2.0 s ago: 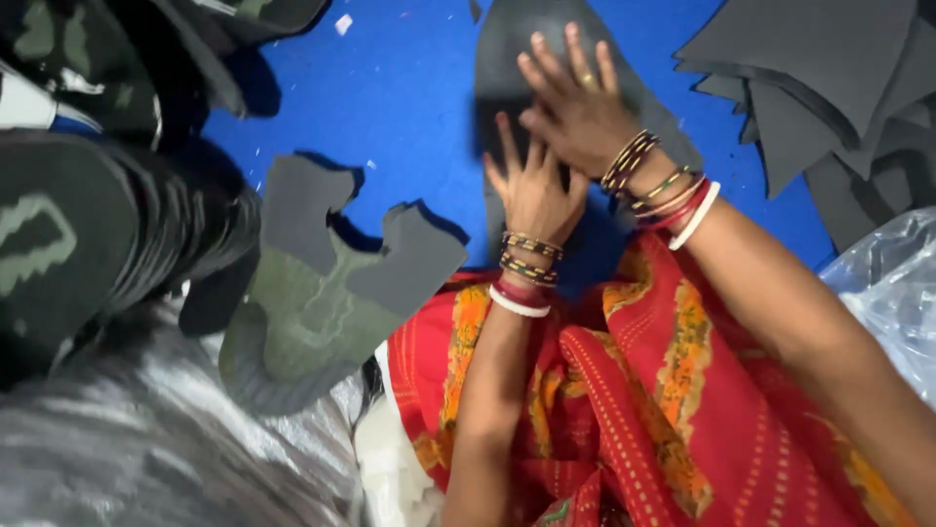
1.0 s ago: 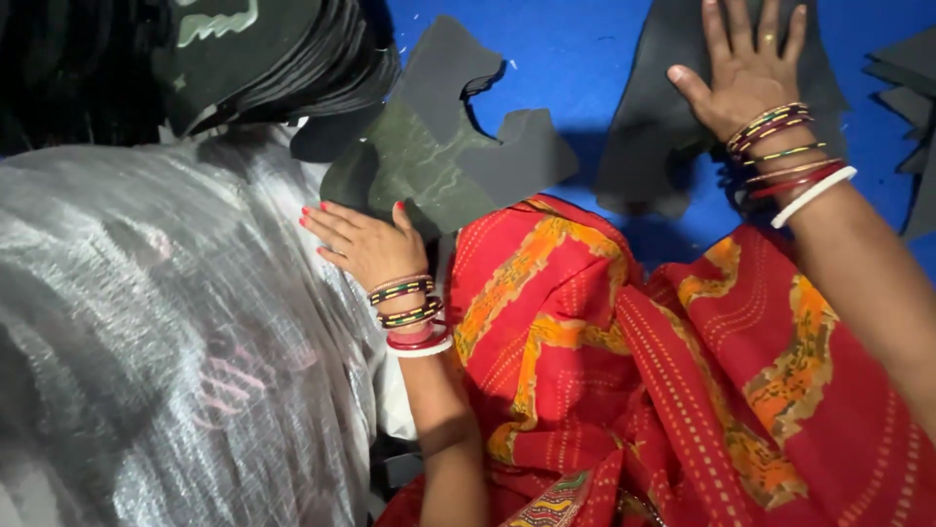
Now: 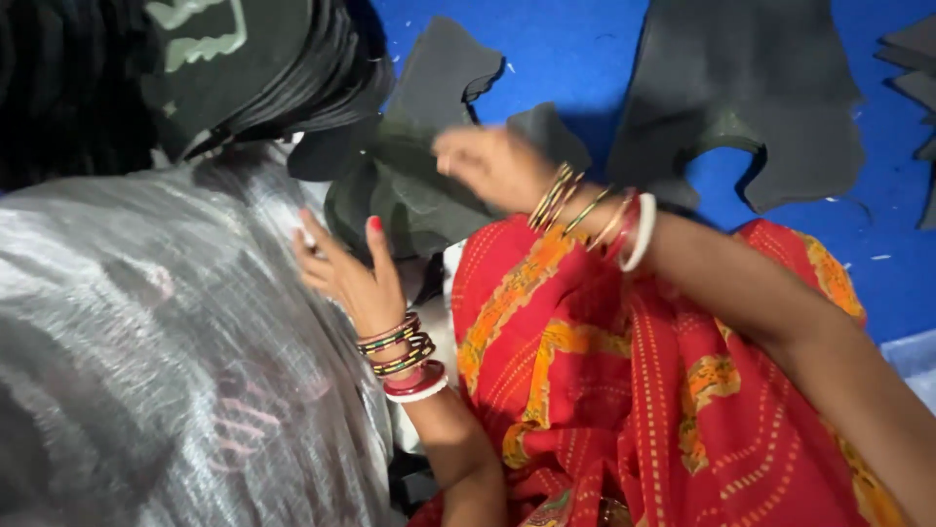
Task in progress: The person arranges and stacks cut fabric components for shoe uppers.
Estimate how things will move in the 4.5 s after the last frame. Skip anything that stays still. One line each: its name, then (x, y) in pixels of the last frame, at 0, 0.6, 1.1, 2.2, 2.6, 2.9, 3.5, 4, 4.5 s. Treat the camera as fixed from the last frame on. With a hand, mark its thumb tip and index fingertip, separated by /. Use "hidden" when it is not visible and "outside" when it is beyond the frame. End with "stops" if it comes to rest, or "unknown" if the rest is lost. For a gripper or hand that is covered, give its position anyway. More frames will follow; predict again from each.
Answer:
olive and grey shoe upper: (417, 183) (858, 87) (811, 41) (736, 146) stops
grey toe lining piece: outside outside outside outside (830, 58) (786, 36) (783, 44) (763, 44) (758, 40)
left hand: (377, 223)/(315, 204) (719, 132)/(724, 72) (717, 92)/(691, 28) (802, 83)/outside (736, 85)/(723, 56) (699, 72)/(692, 27) (705, 76)/(701, 21) (703, 70)/(697, 20) (674, 67)/(668, 54)
right hand: (445, 167)/(441, 152) outside (869, 88)/(919, 24) outside (917, 29)/outside (869, 13)/outside (873, 7)/outside (857, 3)/outside (864, 25)/outside

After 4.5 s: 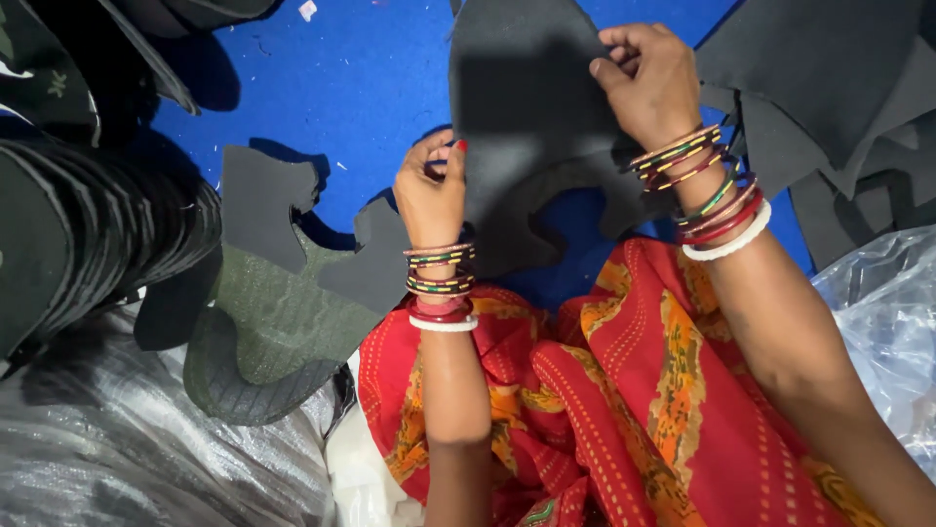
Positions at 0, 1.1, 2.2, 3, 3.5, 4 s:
left hand: (457, 147)/(447, 135) (528, 158)/(492, 104) (528, 158)/(495, 123) (519, 161)/(460, 120) (239, 329)/(150, 369) (300, 317)/(223, 330)
right hand: (598, 65)/(607, 39) (499, 187)/(519, 113) (447, 101)/(442, 38) (497, 140)/(492, 79) (480, 144)/(476, 80) (479, 144)/(475, 81)

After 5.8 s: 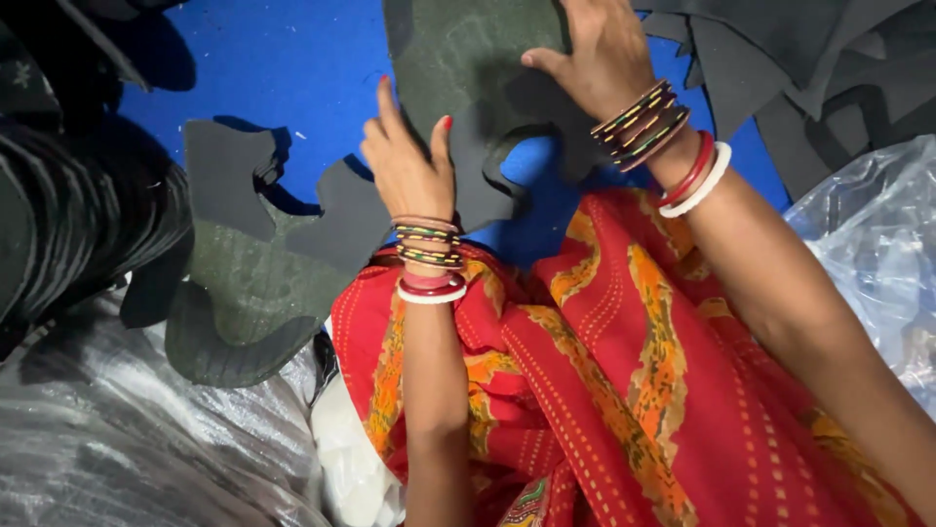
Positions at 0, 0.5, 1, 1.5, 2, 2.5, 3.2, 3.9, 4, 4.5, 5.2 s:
olive and grey shoe upper: (483, 81) (476, 65) (487, 202) stops
grey toe lining piece: (768, 26) (721, 11) (623, 31) (503, 56) (515, 69) (497, 64) (497, 50) (502, 61) (484, 43) stops
left hand: (444, 122)/(386, 81) (423, 134)/(373, 88) (416, 103)/(354, 49) (437, 120)/(407, 75) (449, 145)/(424, 96) (438, 135)/(408, 83) (439, 106)/(418, 97) (423, 109)/(412, 115) (421, 109)/(402, 98) (479, 113)/(448, 58) (502, 118)/(464, 63)
right hand: (529, 58)/outside outside unknown

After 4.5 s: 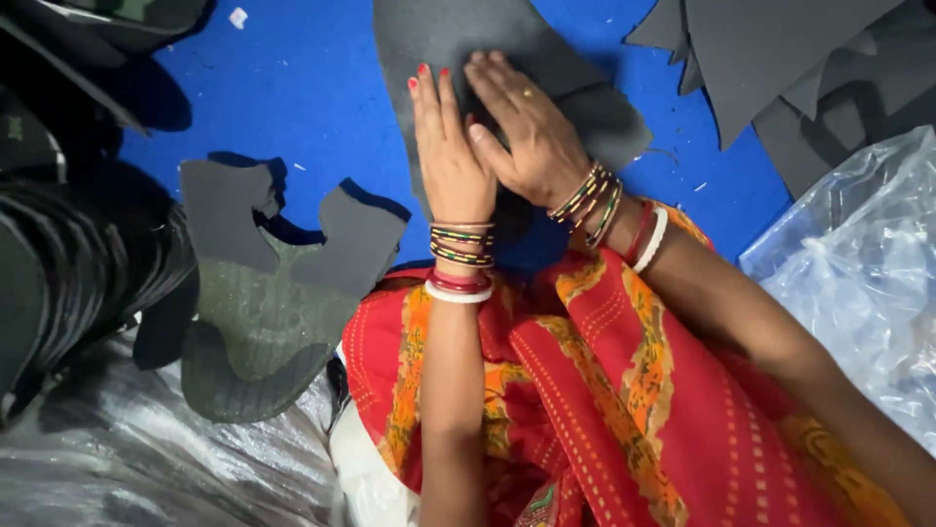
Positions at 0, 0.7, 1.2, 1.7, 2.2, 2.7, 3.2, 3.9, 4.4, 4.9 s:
olive and grey shoe upper: (275, 293) (275, 293) (275, 293) (275, 293) (275, 293) (223, 292) (382, 193) (455, 71) (463, 77) (463, 77)
grey toe lining piece: (768, 44) (768, 44) (768, 44) (768, 44) (768, 44) (768, 44) (768, 44) (768, 44) outside (707, 4)
left hand: (473, 125)/(440, 76) (495, 128)/(455, 79) (512, 123)/(465, 82) (477, 117)/(435, 71) (261, 304)/(190, 336) (230, 339)/(217, 322) (344, 274)/(309, 193) (423, 141)/(384, 107) (386, 124)/(338, 107) (403, 126)/(321, 83)
right hand: (479, 131)/(478, 66) (441, 114)/(414, 58) (409, 67)/(380, 28) (447, 29)/outside (432, 99)/(425, 35) (398, 134)/(379, 47) (526, 140)/(533, 72) (507, 59)/outside (658, 52)/outside outside

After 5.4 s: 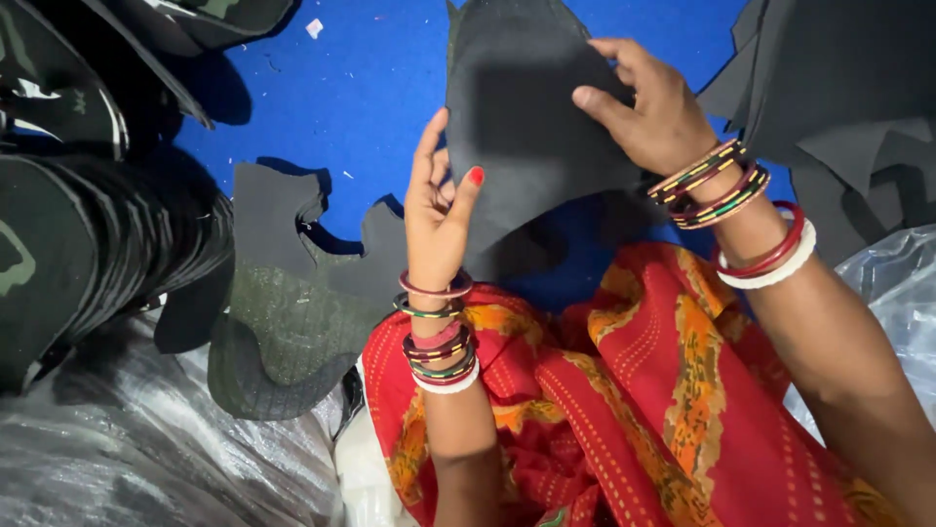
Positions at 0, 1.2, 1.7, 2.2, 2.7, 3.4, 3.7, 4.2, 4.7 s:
olive and grey shoe upper: (292, 300) (292, 300) (292, 300) (292, 300) (292, 300) (292, 300) (292, 300) (292, 300) (313, 283)
grey toe lining piece: (534, 124) (548, 123) (533, 86) stops
left hand: (483, 175)/(440, 117) (469, 155)/(458, 140) (477, 148)/(450, 136) (540, 144)/(518, 93) (549, 164)/(528, 127) (512, 182)/(478, 140) (311, 261)/(237, 275) (325, 285)/(252, 290) (261, 293)/(259, 299)
right hand: (583, 91)/(599, 42) (619, 83)/(632, 66) (542, 137)/(547, 89) (533, 144)/(567, 77) (486, 131)/(468, 84) (486, 114)/(477, 48) (485, 110)/(479, 38) (474, 115)/(463, 43) (472, 115)/(461, 43)

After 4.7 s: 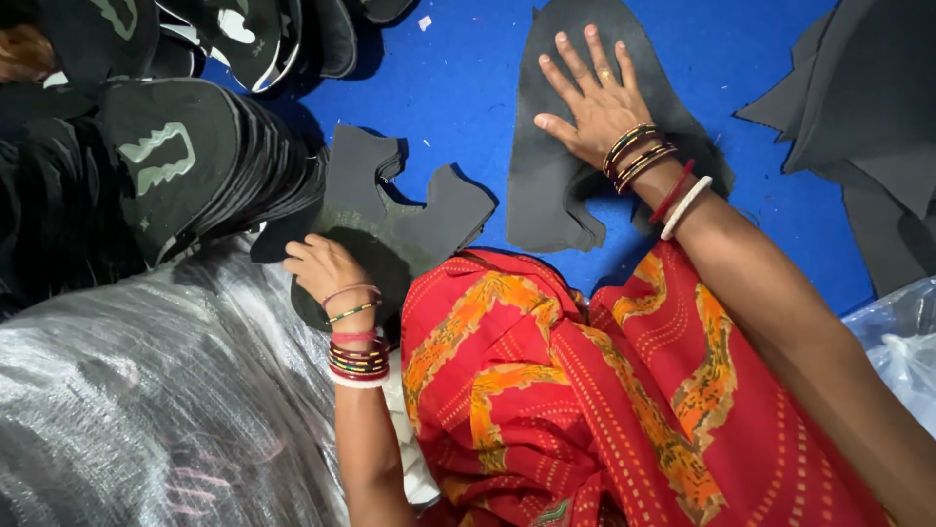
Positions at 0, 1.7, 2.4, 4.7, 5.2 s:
olive and grey shoe upper: (377, 227) (344, 490) (177, 346) outside hidden
left hand: (319, 247)/(316, 252) (385, 468)/(359, 440) (290, 371)/(253, 361) unknown
right hand: (539, 122)/(542, 59) (382, 487)/(371, 491) (299, 203)/(281, 204) outside unknown

